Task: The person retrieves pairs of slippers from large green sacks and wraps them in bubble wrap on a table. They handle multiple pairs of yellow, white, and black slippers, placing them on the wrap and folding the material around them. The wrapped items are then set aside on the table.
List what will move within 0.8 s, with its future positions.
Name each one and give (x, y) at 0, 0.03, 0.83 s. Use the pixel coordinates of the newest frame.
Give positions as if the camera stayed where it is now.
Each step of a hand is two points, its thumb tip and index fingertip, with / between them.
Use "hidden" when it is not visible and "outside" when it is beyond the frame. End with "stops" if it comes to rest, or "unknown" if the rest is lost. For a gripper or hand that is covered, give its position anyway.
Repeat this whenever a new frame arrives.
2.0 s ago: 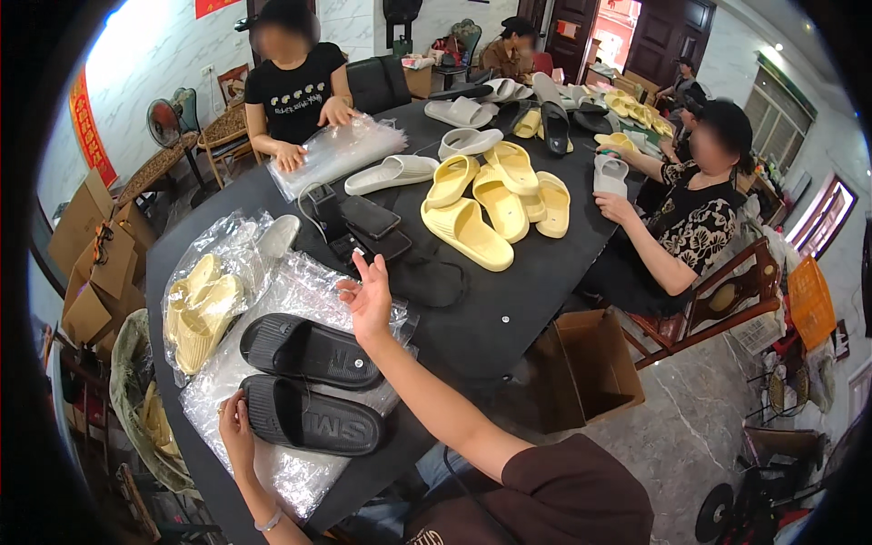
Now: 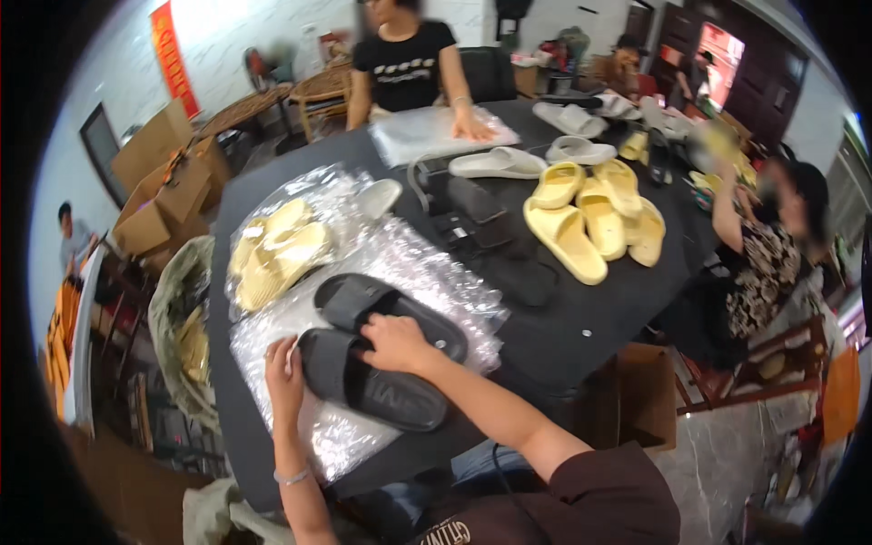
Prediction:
pair of black slippers: (383, 352) (379, 354) (409, 323)
left hand: (291, 357)/(291, 344) (290, 357)/(287, 342) (291, 360)/(273, 343)
right hand: (356, 360)/(364, 341) (357, 359)/(365, 340) (395, 312)/(407, 297)

